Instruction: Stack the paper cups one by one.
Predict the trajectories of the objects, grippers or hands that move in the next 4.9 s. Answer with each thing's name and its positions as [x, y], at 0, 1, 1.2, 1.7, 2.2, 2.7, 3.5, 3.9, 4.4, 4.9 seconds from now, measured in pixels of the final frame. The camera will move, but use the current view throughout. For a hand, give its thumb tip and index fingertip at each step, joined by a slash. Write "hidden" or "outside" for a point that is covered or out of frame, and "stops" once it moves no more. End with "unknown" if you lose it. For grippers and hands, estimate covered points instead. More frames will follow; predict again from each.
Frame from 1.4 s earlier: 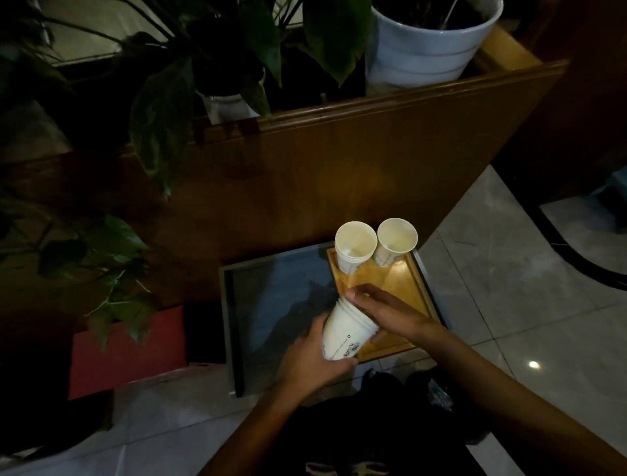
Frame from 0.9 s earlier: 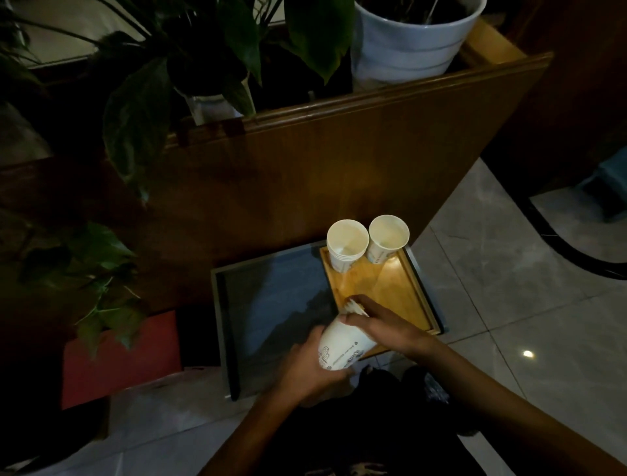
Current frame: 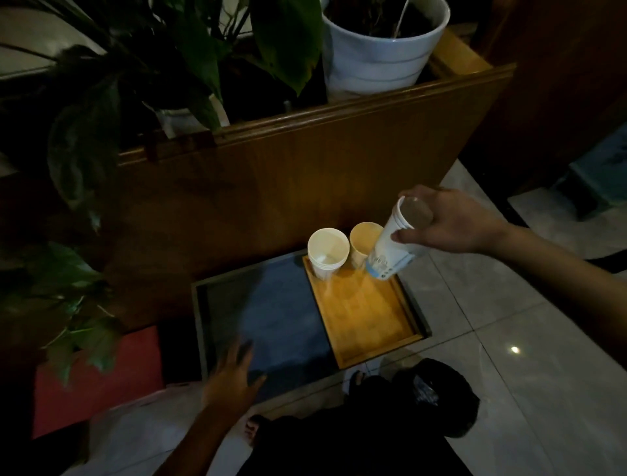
white printed paper cup stack: [397, 240] [371, 229] [368, 233] [362, 236] [363, 241] [367, 240] [368, 245] stops
left hand: [266, 372]/[252, 338] [262, 391]/[248, 354] [261, 390]/[251, 353] [260, 388]/[248, 354] [260, 388]/[250, 355] [259, 392]/[248, 353] [255, 391]/[247, 355] [256, 386]/[247, 353] [259, 384]/[248, 349] [259, 390]/[249, 351]
right hand: [396, 234]/[401, 195] [360, 232]/[369, 195] [355, 237]/[366, 201] [352, 246]/[364, 211] [354, 251]/[366, 215] [357, 250]/[371, 217] [362, 221]/[369, 220] [361, 221]/[371, 220] [358, 221]/[371, 218] [359, 208]/[383, 198]

